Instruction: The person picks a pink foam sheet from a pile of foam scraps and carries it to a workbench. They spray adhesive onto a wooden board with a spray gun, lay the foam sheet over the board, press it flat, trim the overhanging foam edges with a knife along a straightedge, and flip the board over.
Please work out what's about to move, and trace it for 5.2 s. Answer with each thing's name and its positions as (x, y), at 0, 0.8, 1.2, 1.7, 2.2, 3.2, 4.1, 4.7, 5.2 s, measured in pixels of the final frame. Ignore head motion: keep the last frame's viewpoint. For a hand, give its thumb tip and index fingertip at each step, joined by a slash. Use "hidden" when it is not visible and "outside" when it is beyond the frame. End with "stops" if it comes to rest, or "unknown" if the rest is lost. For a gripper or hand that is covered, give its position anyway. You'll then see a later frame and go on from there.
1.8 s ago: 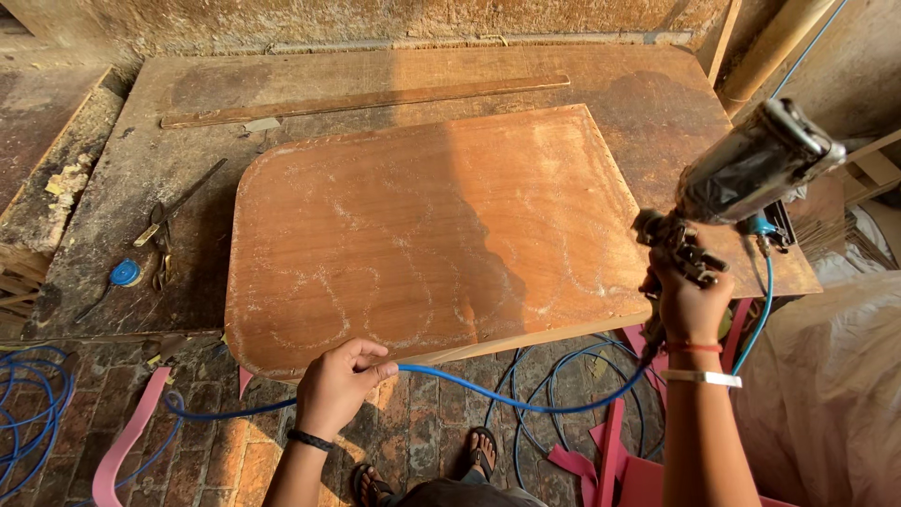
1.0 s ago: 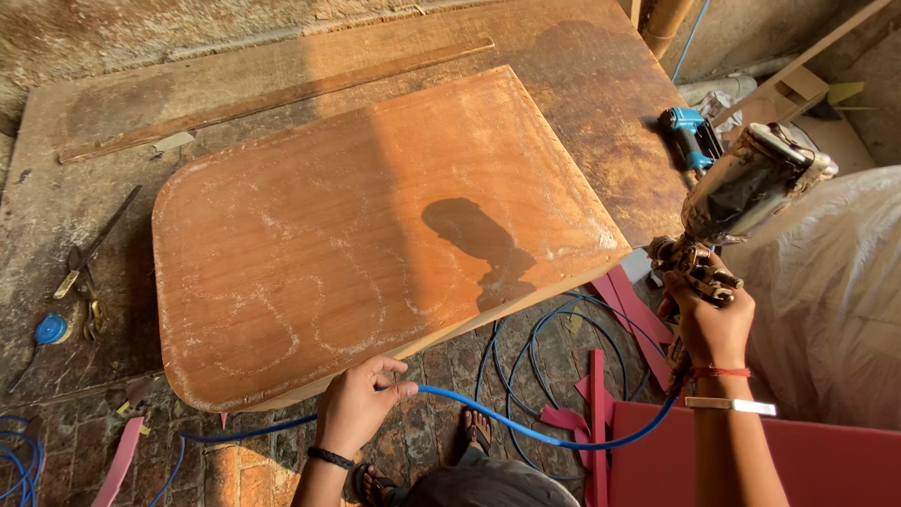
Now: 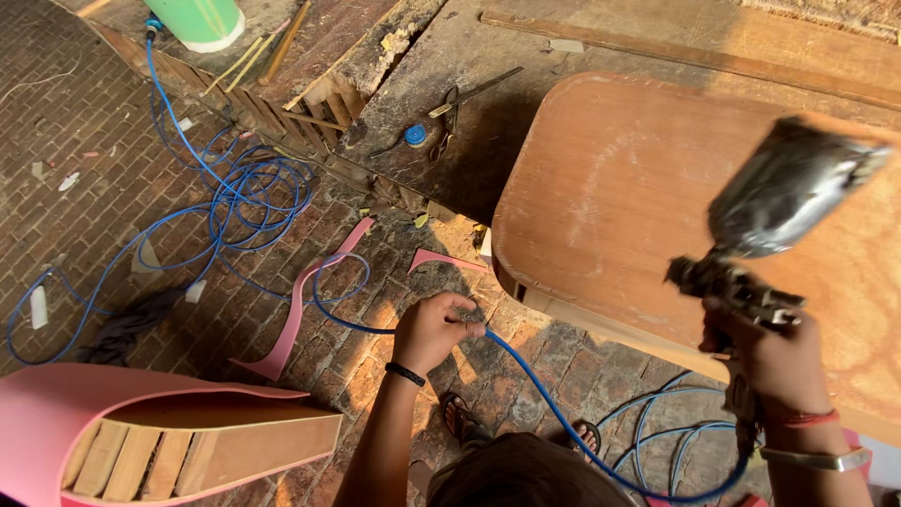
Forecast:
metal spray gun: (753, 246) (680, 176) (530, 84) (437, 66) (435, 74) hidden hidden hidden hidden
blue spray gun air hose: (514, 355) (413, 303) (300, 217) (278, 155) (244, 161) (279, 210) stops
left hand: (485, 329)/(473, 308) (382, 284)/(376, 271) (304, 239)/(290, 232) (291, 194)/(285, 193) (287, 204)/(281, 208) (120, 395)/(125, 397) outside outside outside
right hand: (715, 299)/(716, 289) (598, 216)/(607, 199) (460, 101)/(469, 92) (391, 72)/(413, 70) (393, 89)/(417, 76) (182, 309)/(181, 307) outside outside outside

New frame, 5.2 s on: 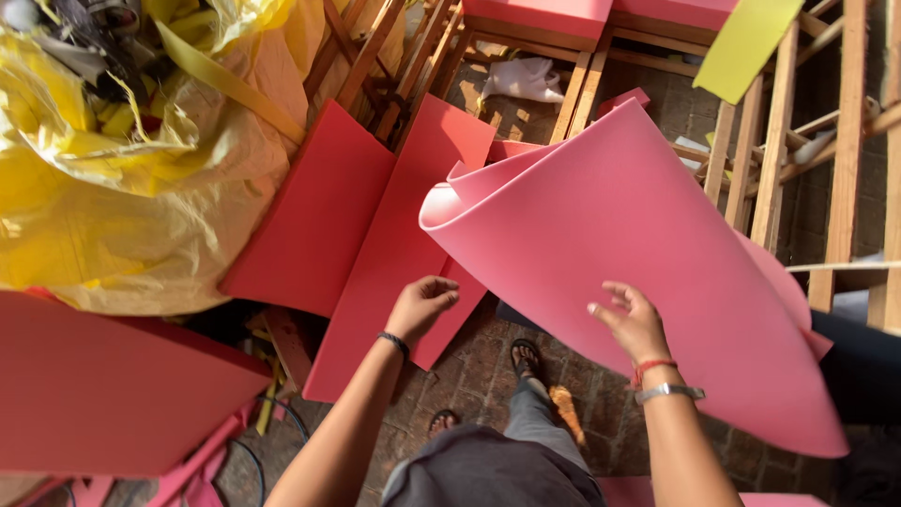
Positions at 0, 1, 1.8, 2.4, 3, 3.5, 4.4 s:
large pink foam sheet: (633, 261) (466, 259) outside outside outside outside outside
left hand: (457, 295)/(457, 289) (376, 306)/(368, 308) outside outside outside outside outside
right hand: (593, 307)/(607, 287) (545, 226)/(536, 225) outside outside outside outside unknown

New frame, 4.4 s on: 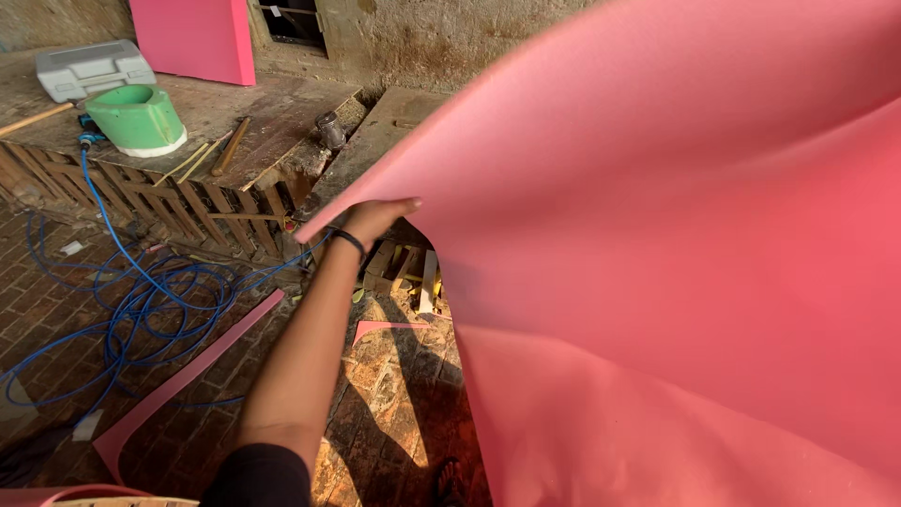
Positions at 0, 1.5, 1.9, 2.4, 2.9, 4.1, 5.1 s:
large pink foam sheet: (662, 268) (561, 159) (552, 209) (583, 211) (600, 230) (605, 236) (557, 211)
left hand: (423, 198)/(416, 185) (458, 247)/(452, 253) (436, 254)/(429, 262) (444, 252)/(424, 240) (573, 208)/(560, 187) (643, 195)/(637, 175) (472, 232)/(447, 211)
right hand: (753, 87)/(774, 88) (604, 89)/(622, 97) (593, 146)/(611, 149) (598, 157)/(611, 155) (635, 183)/(647, 171) (654, 204)/(664, 183) (471, 184)/(474, 165)

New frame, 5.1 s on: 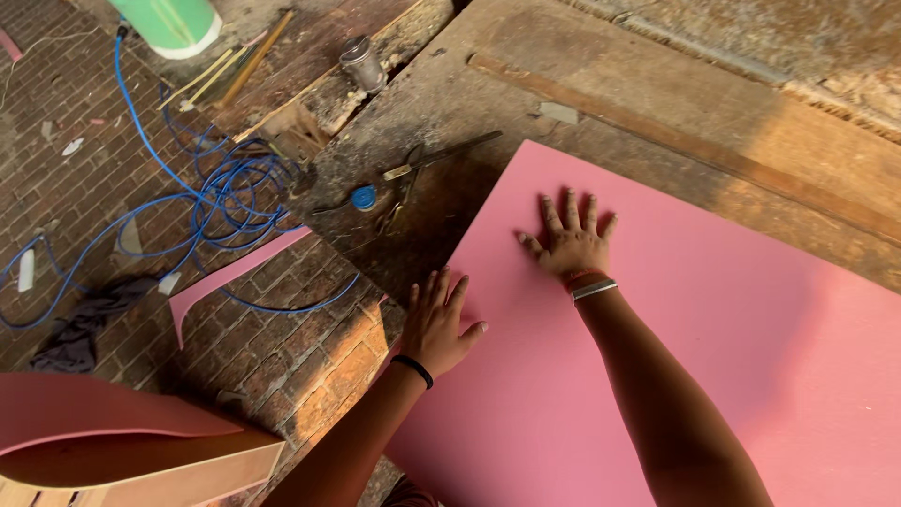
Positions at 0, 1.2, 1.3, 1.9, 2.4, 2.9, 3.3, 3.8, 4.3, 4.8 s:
large pink foam sheet: (648, 352) (605, 428) (631, 470) (670, 461) (738, 471) (752, 436) (723, 415) (695, 382) (631, 337) (613, 367)
left hand: (482, 325)/(460, 274) (407, 398)/(401, 407) (406, 398)/(400, 387) outside (677, 471)/(692, 407) (752, 401)/(755, 335) (770, 401)/(766, 330) (596, 249)/(584, 197) (562, 244)/(546, 192) (503, 355)/(490, 292)
right hand: (522, 234)/(548, 193) (423, 400)/(458, 357) (469, 432)/(519, 401) outside outside outside (865, 313)/outside (816, 285)/(856, 264) (569, 202)/(599, 171) (550, 247)/(576, 212)

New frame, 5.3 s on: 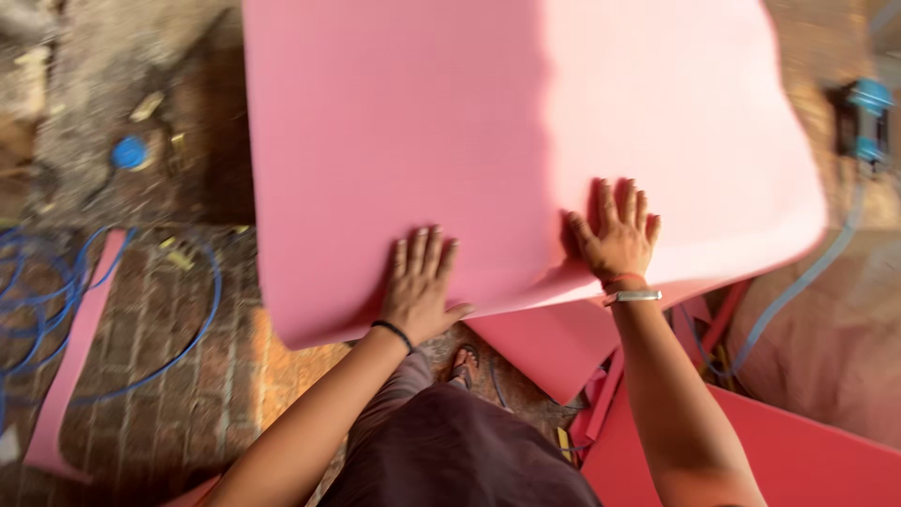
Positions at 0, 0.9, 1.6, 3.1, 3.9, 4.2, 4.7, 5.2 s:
large pink foam sheet: (528, 155) (541, 136) (274, 94) (380, 166) (330, 211) (331, 215) (386, 190) (486, 165)
long-bladed knife: (180, 68) (180, 68) (180, 68) (327, 177) (319, 230) (334, 225) (382, 215) (438, 224)
left hand: (465, 305)/(442, 238) (405, 264)/(396, 214) (205, 195)/(190, 181) (293, 260)/(276, 248) (292, 277)/(303, 292) (299, 280)/(309, 297) (285, 282)/(292, 295) (256, 287)/(254, 299)
right hand: (567, 216)/(602, 179) (644, 194)/(693, 183) (242, 211)/(255, 158) (382, 243)/(374, 236) (319, 233)/(310, 227) (318, 220)/(310, 216) (390, 211)/(365, 210) (463, 212)/(445, 215)

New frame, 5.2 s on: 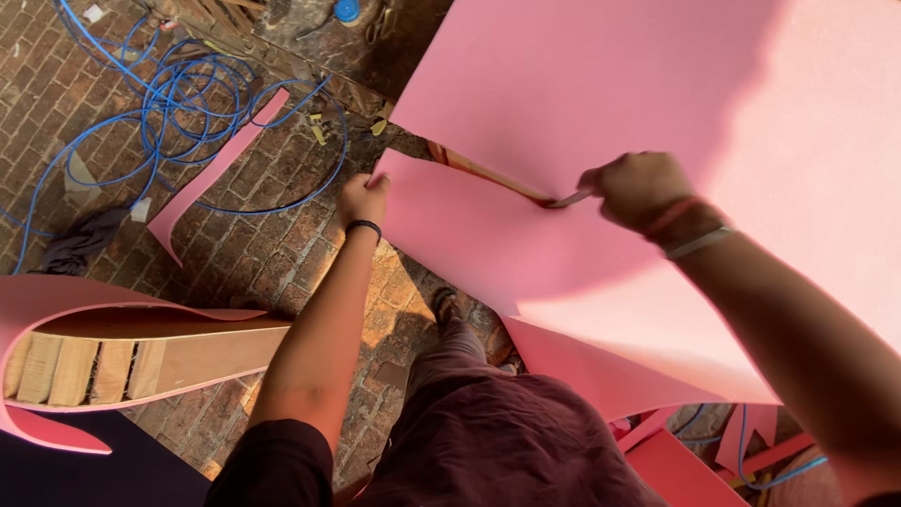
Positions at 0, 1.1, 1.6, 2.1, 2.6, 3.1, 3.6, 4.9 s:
large pink foam sheet: (662, 155) (751, 168) (759, 177) (769, 183) (782, 183) (791, 189) (791, 189) hidden
long-bladed knife: (570, 199) (746, 271) (772, 303) (807, 340) outside (853, 441) (774, 447) hidden
pink foam offcut: hidden hidden hidden hidden hidden (720, 380) (695, 374) (229, 364)
left hand: (387, 176)/(379, 186) (610, 303)/(613, 249) (632, 281)/(629, 248) (680, 288)/(704, 249) (674, 290)/(700, 249) (677, 291)/(706, 250) (693, 307)/(690, 308) outside
right hand: (616, 188)/(594, 185) (872, 303)/(826, 281) outside/(852, 310) outside/(861, 340) outside outside/(895, 446) (828, 480)/(815, 467) (322, 408)/(329, 411)

